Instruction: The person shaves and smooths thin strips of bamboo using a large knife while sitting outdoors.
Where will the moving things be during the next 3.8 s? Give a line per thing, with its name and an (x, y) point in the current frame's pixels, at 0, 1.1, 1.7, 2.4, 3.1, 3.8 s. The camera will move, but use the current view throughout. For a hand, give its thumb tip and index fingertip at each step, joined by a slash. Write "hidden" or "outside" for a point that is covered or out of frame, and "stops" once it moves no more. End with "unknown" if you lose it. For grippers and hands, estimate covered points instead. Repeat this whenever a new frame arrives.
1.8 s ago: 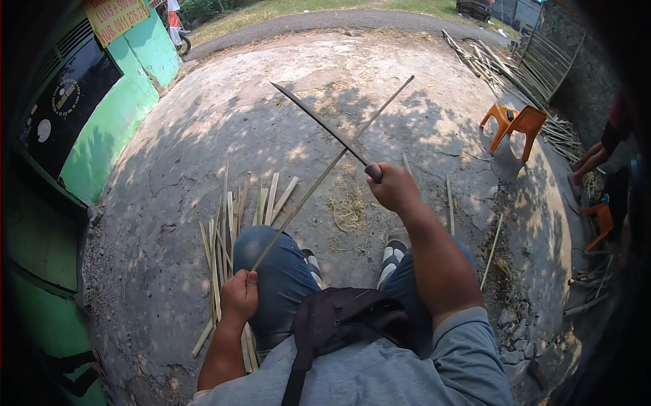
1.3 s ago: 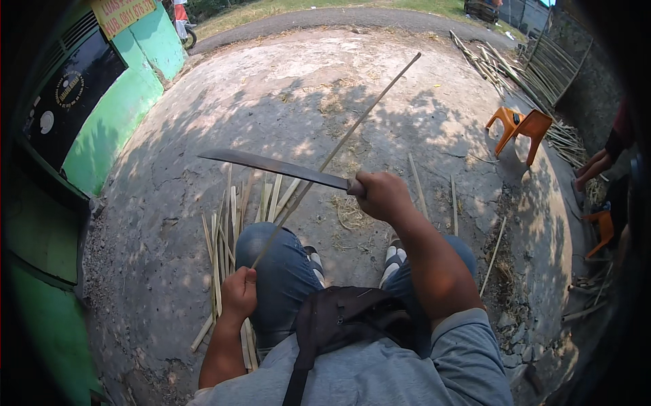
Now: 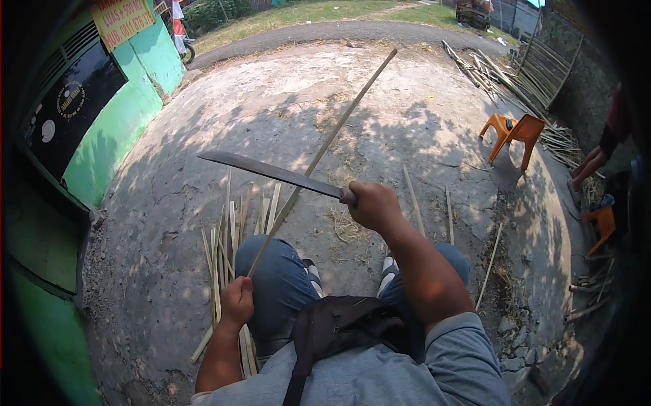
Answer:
large knife: (280, 174) (289, 171) (268, 216) (272, 193) (265, 213) (257, 223)
long thin bamboo strip: (315, 160) (301, 173) (304, 168) (306, 158) (310, 162) (319, 164)
left hand: (250, 275)/(250, 287) (244, 300)/(249, 315) (259, 301)/(262, 307) (287, 287)/(271, 291) (292, 288)/(270, 291) (293, 288)/(272, 290)
right hand: (345, 197)/(354, 197) (359, 192)/(367, 192) (346, 209)/(355, 208) (347, 205)/(357, 204) (339, 213)/(348, 211) (334, 219)/(340, 216)

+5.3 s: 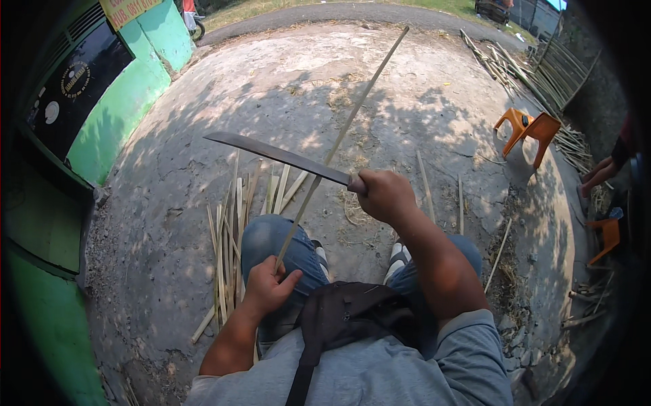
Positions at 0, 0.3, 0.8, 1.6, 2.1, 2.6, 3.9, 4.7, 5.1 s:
large knife: (288, 158) (274, 195) (271, 206) (282, 167) (286, 154) (284, 154) (274, 167) (268, 197) (275, 165)
left hand: (303, 272)/(281, 275) (303, 272)/(282, 275) (302, 271)/(281, 274) (299, 275)/(276, 273) (298, 277)/(276, 274) (298, 277)/(276, 273) (297, 281)/(274, 272) (288, 278)/(276, 273) (284, 277)/(276, 272)
right hand: (356, 186)/(366, 187) (357, 199)/(361, 197) (351, 204)/(357, 201) (358, 188)/(364, 187) (354, 182)/(365, 183) (353, 183)/(362, 182) (350, 188)/(359, 187) (347, 189)/(358, 188) (354, 186)/(360, 186)

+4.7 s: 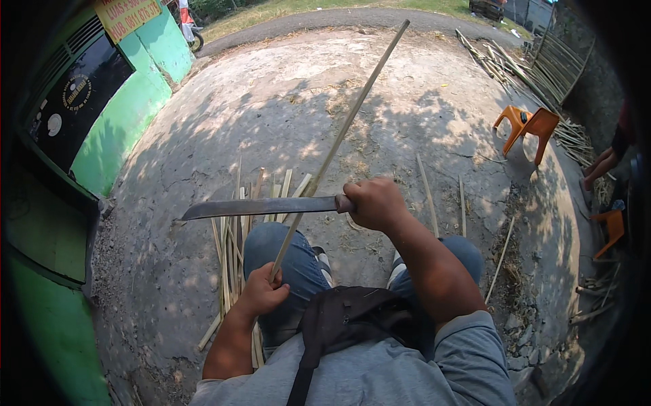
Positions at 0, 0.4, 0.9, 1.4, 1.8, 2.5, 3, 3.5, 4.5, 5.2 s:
large knife: (269, 206) (275, 175) (288, 160) (299, 149) (277, 197) (276, 200) (302, 137) (303, 142) stops
right hand: (346, 196)/(357, 195) (353, 193)/(359, 192) (359, 187)/(365, 185) (364, 179)/(374, 180) (359, 186)/(369, 187) (358, 191)/(365, 190) (365, 181)/(367, 156) (370, 178)/(368, 153) (374, 179)/(371, 162) (372, 177)/(376, 171)

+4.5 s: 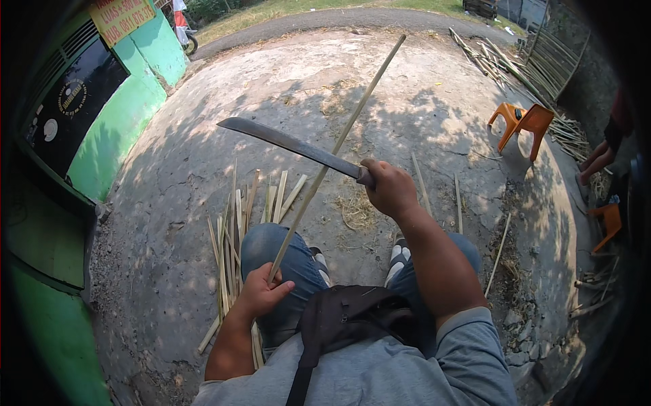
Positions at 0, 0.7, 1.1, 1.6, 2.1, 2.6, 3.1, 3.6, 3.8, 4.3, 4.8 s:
large knife: (298, 146) (298, 147) (299, 148) (296, 151) (306, 134) (284, 172) (273, 212) (274, 198) (274, 203) (281, 190) (300, 160)
right hand: (369, 179)/(365, 162) (366, 177)/(370, 170) (364, 175)/(368, 169) (364, 183)/(365, 175) (367, 177)/(372, 175) (361, 192)/(361, 189) (353, 208)/(354, 206) (353, 205)/(353, 203) (353, 202)/(355, 202) (357, 202)/(355, 200) (367, 186)/(366, 186)

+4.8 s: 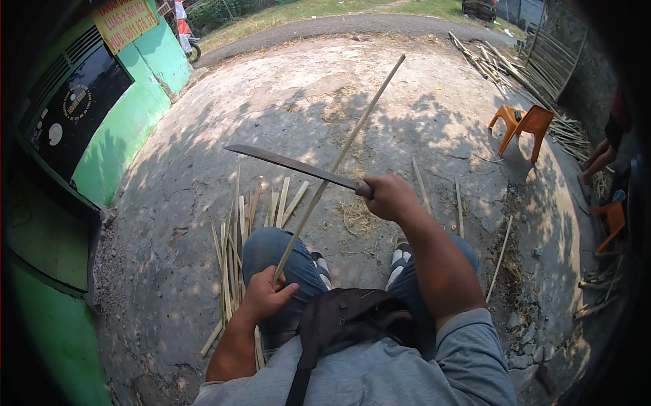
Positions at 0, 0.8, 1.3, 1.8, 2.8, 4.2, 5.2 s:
large knife: (299, 166) (299, 162) (286, 186) (275, 209) (295, 171) (292, 171) (272, 214)
right hand: (365, 191)/(364, 190) (364, 194)/(362, 190) (362, 198)/(363, 196) (353, 208)/(353, 206) (364, 193)/(362, 191) (361, 195)/(360, 194) (352, 211)/(352, 208)

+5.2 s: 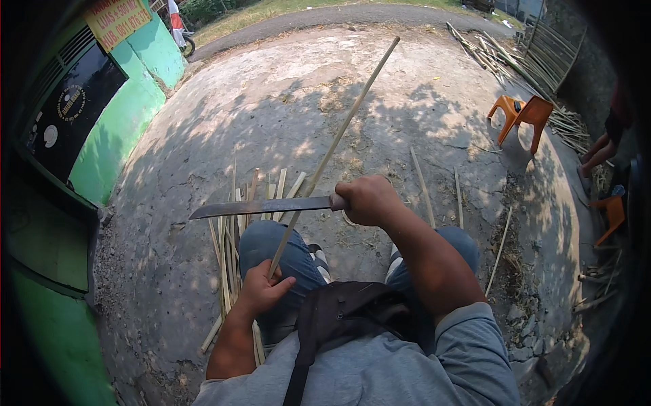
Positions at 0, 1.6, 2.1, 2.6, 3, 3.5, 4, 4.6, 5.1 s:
large knife: (269, 206) (280, 185) (276, 178) (279, 192) (277, 192) (266, 210) (264, 213) (275, 203) (290, 168)
long thin bamboo strip: (328, 156) (331, 159) (326, 158) (332, 161) (328, 161) (328, 155) (332, 157) (341, 159) (326, 150)
right hand: (351, 202)/(350, 199) (359, 192)/(359, 190) (353, 195)/(350, 191) (360, 196)/(357, 194) (354, 195)/(353, 194) (348, 203)/(348, 201) (341, 208)/(344, 206) (354, 202)/(356, 196) (366, 185)/(367, 181)

